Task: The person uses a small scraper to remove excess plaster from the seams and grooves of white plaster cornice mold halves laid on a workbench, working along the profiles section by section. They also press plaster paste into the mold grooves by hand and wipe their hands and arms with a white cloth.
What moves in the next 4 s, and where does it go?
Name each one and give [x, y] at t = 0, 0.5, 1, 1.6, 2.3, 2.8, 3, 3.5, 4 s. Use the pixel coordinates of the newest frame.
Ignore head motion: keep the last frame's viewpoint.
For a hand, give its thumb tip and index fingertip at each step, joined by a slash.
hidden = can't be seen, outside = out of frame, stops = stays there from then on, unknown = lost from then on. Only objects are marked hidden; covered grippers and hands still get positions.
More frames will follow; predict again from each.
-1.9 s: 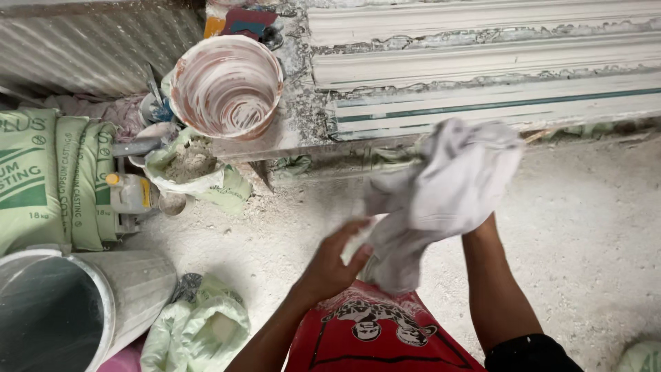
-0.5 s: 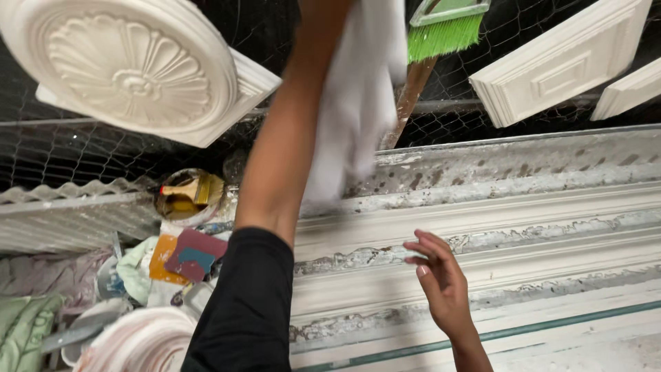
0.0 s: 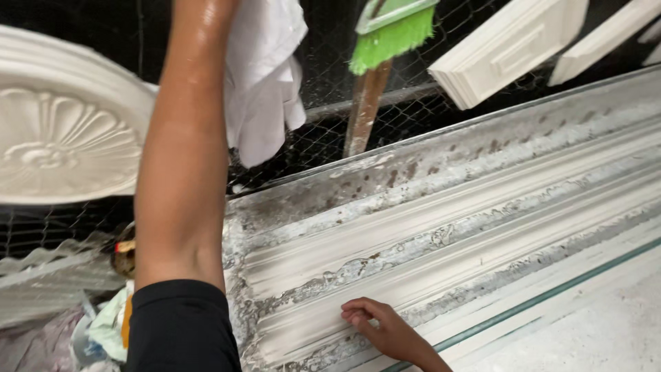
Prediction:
white cloth: hidden [216, 75] [251, 146] hidden hidden hidden hidden hidden hidden
plaster-coated reddish bucket: outside outside outside outside outside outside outside [55, 343] [88, 322]
small gray rectangular container: [191, 360] [191, 360] [191, 360] [191, 360] [194, 354] outside outside [86, 352] [114, 328]
right hand: [354, 317]/[346, 312] [395, 315]/[384, 309] [407, 350]/[382, 353] outside [227, 361]/[219, 358] outside outside outside outside

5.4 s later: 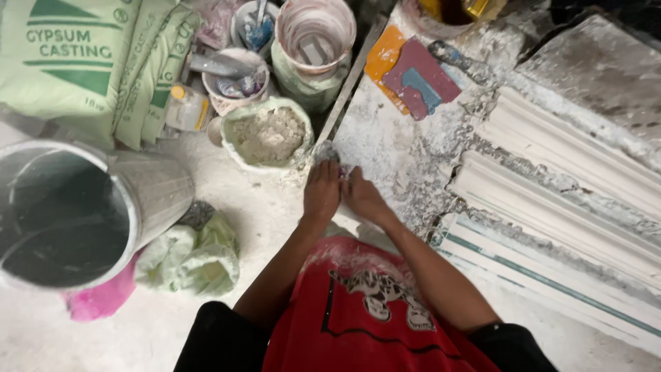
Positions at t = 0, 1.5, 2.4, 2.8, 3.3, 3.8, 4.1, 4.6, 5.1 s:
purple-handled metal scraper: [332, 161] [444, 201] [435, 208] [453, 194] [453, 193] [464, 174] [453, 173] [417, 200] [433, 177]
left hand: [342, 175]/[334, 154] [421, 219]/[420, 204] [417, 230]/[414, 213] [426, 219]/[429, 201] [430, 219]/[429, 200] [445, 194]/[439, 189] [460, 175]/[451, 172] [388, 220]/[404, 205] [415, 195]/[424, 179]
right hand: [341, 177]/[353, 173] [475, 182]/[465, 172] [462, 186]/[459, 183] [474, 200]/[469, 195] [464, 203]/[465, 196] [465, 200]/[466, 192] [461, 201]/[462, 192] [464, 206]/[466, 198] [465, 204]/[466, 195]

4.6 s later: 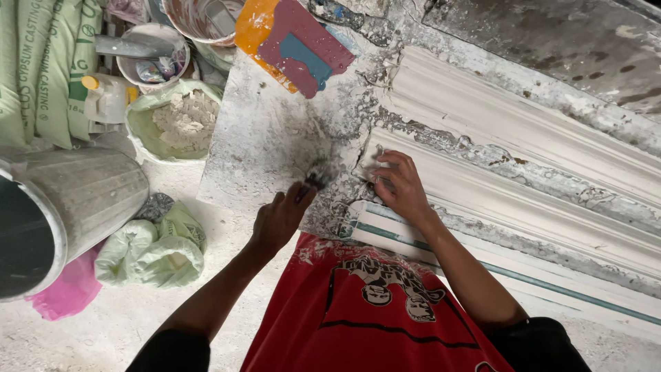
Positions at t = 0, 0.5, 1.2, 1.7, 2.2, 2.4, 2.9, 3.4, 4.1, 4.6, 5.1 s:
purple-handled metal scraper: [312, 182] [336, 153] [206, 119] [253, 140] [269, 191] [280, 246] [294, 219] [306, 193] [363, 128] [379, 113] [388, 94]
left hand: [299, 203]/[313, 185] [331, 172]/[338, 155] [216, 133]/[215, 121] [260, 161]/[234, 143] [285, 213]/[264, 201] [284, 255]/[277, 245] [307, 224]/[307, 218] [311, 222]/[302, 200] [363, 152]/[353, 136] [369, 143]/[365, 125] [386, 121]/[380, 115]
right hand: [377, 182]/[376, 173] [377, 180]/[375, 171] [359, 157]/[357, 143] [380, 174]/[378, 165] [353, 214]/[348, 207] [350, 242]/[347, 232] [370, 257]/[369, 244] [380, 222]/[384, 224] [377, 87]/[383, 76] [412, 80]/[412, 83] [421, 87]/[427, 68]

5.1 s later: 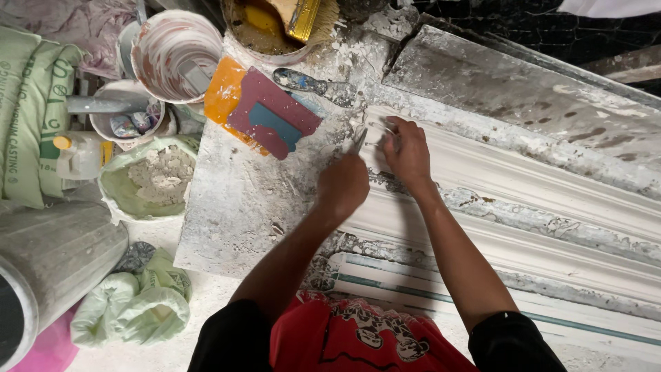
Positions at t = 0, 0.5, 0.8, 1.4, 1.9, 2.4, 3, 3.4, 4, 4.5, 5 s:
purple-handled metal scraper: [356, 146] [360, 130] [358, 133] [314, 183] [341, 135] [337, 125] [164, 175] [230, 198] [237, 209] [227, 191] [215, 168]
left hand: [356, 171]/[351, 165] [355, 162]/[352, 160] [372, 119]/[370, 118] [298, 204]/[306, 185] [330, 156]/[337, 139] [327, 151]/[333, 132] [193, 193]/[200, 189] [233, 216]/[246, 209] [257, 230]/[232, 217] [181, 209]/[181, 208] [228, 196]/[220, 188]
right hand: [387, 137]/[390, 119] [379, 143]/[381, 144] [380, 141]/[383, 136] [382, 143]/[384, 146] [382, 141]/[384, 141] [385, 134]/[382, 130] [330, 192]/[328, 179] [327, 198]/[323, 191] [337, 205]/[331, 201] [344, 204]/[338, 200] [373, 229]/[372, 222]

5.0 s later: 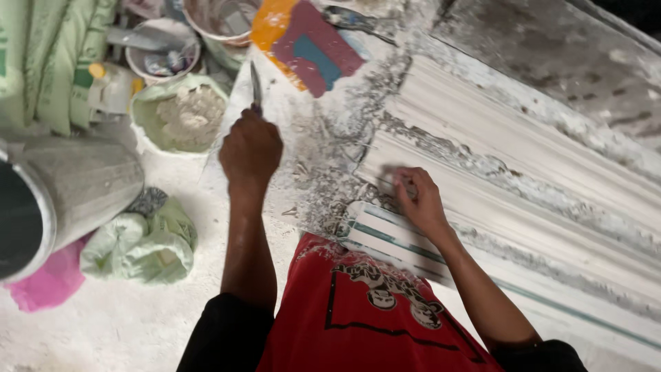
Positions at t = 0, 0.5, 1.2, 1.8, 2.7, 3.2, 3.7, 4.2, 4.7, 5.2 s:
purple-handled metal scraper: [255, 93] [439, 152] [518, 121] [445, 60] [436, 77] [463, 88] [536, 129] [558, 148] [593, 167] outside
left hand: [263, 123]/[256, 115] [431, 183]/[433, 163] [493, 117]/[490, 116] [455, 66]/[447, 77] [413, 69]/[413, 67] [450, 78]/[446, 76] [524, 115]/[522, 112] [545, 134]/[548, 131] [584, 159]/[583, 156] outside
right hand: [397, 184]/[397, 179] [424, 191]/[438, 164] [525, 129]/[519, 111] [453, 86]/[457, 85] [504, 204]/[516, 198] [524, 202]/[535, 197] [564, 218]/[569, 213] [589, 231]/[595, 233] [611, 255]/[619, 248] outside

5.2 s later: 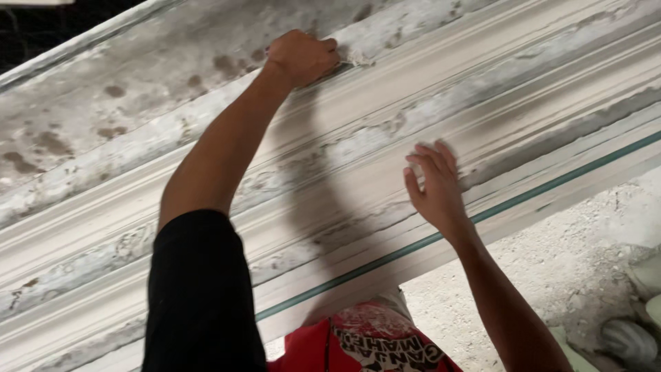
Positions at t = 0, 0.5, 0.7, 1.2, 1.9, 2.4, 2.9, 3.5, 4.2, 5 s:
purple-handled metal scraper: [346, 63] [388, 47] [470, 12] outside outside outside outside outside outside outside
left hand: [333, 63]/[332, 61] [376, 53]/[372, 47] [434, 26]/[450, 15] [503, 5]/outside outside outside outside outside outside outside
right hand: [405, 171]/[408, 158] [533, 127]/[537, 116] [557, 84]/[561, 74] [652, 28]/outside outside outside outside outside outside outside

